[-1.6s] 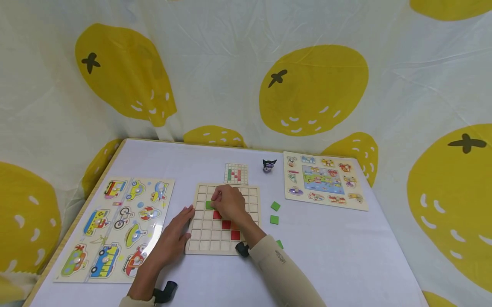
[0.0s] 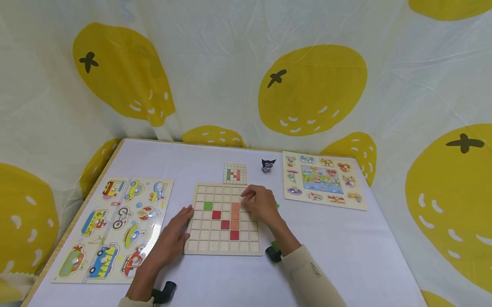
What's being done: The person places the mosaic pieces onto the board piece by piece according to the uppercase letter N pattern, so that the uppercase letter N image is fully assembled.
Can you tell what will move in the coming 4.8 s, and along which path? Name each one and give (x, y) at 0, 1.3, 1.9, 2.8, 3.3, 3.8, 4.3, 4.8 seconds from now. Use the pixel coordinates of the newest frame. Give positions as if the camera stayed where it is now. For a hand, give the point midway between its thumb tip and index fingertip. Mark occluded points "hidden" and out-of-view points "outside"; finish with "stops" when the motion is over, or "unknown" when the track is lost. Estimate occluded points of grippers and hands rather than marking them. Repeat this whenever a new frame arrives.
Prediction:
green square mosaic tile: (278, 206) (273, 206) (262, 204) (225, 209) (210, 213) stops
right hand: (247, 201) (278, 206) (267, 204) (231, 208) (216, 211) (212, 214) (216, 212) (237, 211)

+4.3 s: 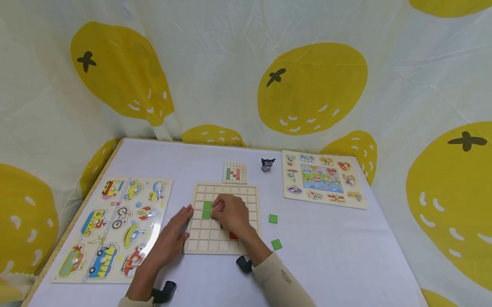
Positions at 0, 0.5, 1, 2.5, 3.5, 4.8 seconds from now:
green square mosaic tile: (273, 218) (273, 218) hidden (270, 220) (236, 223) (204, 223)
right hand: (216, 211) (236, 211) (261, 212) (275, 222) (242, 223) (212, 223)

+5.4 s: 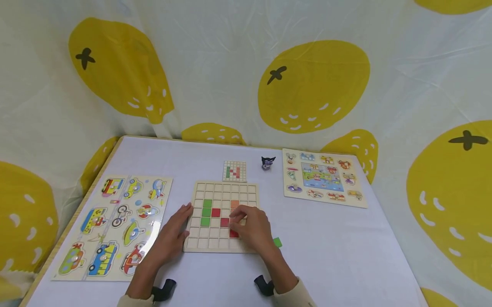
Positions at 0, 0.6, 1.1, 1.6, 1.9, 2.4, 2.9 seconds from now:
green square mosaic tile: (278, 242) (278, 242) (278, 242) (277, 243) (271, 239) (248, 234) (224, 232)
right hand: (234, 222) (268, 233) (280, 242) (279, 246) (276, 240) (255, 235) (233, 233)

